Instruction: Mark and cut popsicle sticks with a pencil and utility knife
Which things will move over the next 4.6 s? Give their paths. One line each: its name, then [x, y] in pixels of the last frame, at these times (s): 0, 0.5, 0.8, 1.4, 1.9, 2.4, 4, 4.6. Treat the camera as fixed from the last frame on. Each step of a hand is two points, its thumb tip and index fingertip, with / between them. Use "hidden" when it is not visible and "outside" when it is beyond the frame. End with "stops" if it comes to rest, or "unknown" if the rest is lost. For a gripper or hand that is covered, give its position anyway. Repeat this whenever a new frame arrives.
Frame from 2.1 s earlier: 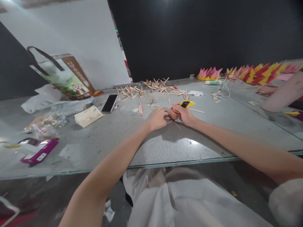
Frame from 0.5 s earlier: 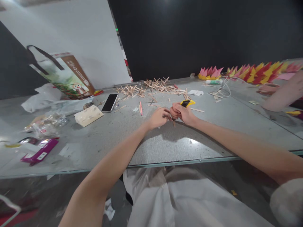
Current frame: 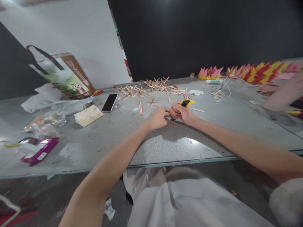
wooden popsicle stick: [173, 123] [172, 122] [173, 122] [171, 124] [175, 124] [175, 121] [166, 126] [167, 127]
right hand: [172, 106]/[181, 112] [172, 106]/[180, 113] [172, 106]/[180, 113] [172, 106]/[181, 113] [172, 104]/[181, 111] [172, 105]/[181, 112] [192, 88]/[183, 100] [188, 91]/[183, 102]

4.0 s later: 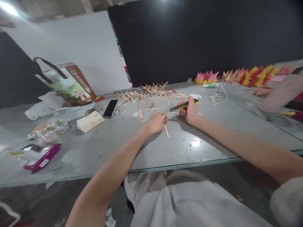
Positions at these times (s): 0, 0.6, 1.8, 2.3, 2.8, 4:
yellow and black utility knife: [184, 105] [182, 107] [179, 108] [180, 108] [180, 108] [178, 111]
wooden popsicle stick: [166, 131] [167, 131] [164, 119] [165, 118] [160, 112] [162, 114]
left hand: [166, 120]/[166, 123] [169, 125]/[168, 125] [165, 118]/[165, 120] [164, 118]/[164, 120] [157, 114]/[158, 116] [161, 115]/[161, 117]
right hand: [189, 93]/[181, 105] [185, 96]/[181, 107] [183, 95]/[175, 108] [183, 96]/[175, 108] [182, 96]/[175, 109] [176, 100]/[174, 113]

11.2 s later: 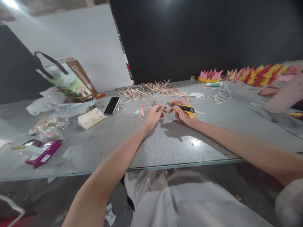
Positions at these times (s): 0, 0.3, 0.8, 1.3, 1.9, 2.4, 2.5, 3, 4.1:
yellow and black utility knife: [183, 109] [182, 109] [182, 109] [181, 110] [185, 110] [184, 117] [183, 118] [188, 121] [175, 118]
wooden popsicle stick: [164, 107] [163, 103] [164, 103] [163, 103] [164, 101] stops
left hand: [163, 108]/[166, 109] [163, 109]/[165, 108] [165, 109]/[166, 106] [163, 110]/[165, 105] [166, 108]/[166, 103] [165, 107]/[164, 98] [164, 105]/[163, 97] [165, 108]/[165, 98] [162, 104]/[165, 102]
right hand: [175, 106]/[171, 105] [174, 107]/[171, 106] [175, 106]/[171, 106] [174, 107]/[170, 106] [176, 105]/[169, 104] [175, 112]/[167, 107] [174, 115]/[166, 107] [177, 115]/[168, 110] [168, 114]/[167, 114]

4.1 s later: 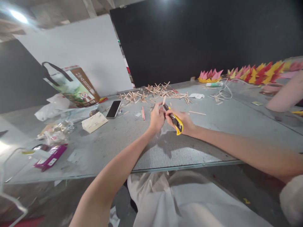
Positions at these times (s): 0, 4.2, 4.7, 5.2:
yellow and black utility knife: [174, 120] [204, 70] [179, 103] [178, 105]
right hand: [167, 117]/[167, 116] [201, 55]/[177, 71] [170, 101]/[169, 108] [167, 104]/[169, 108]

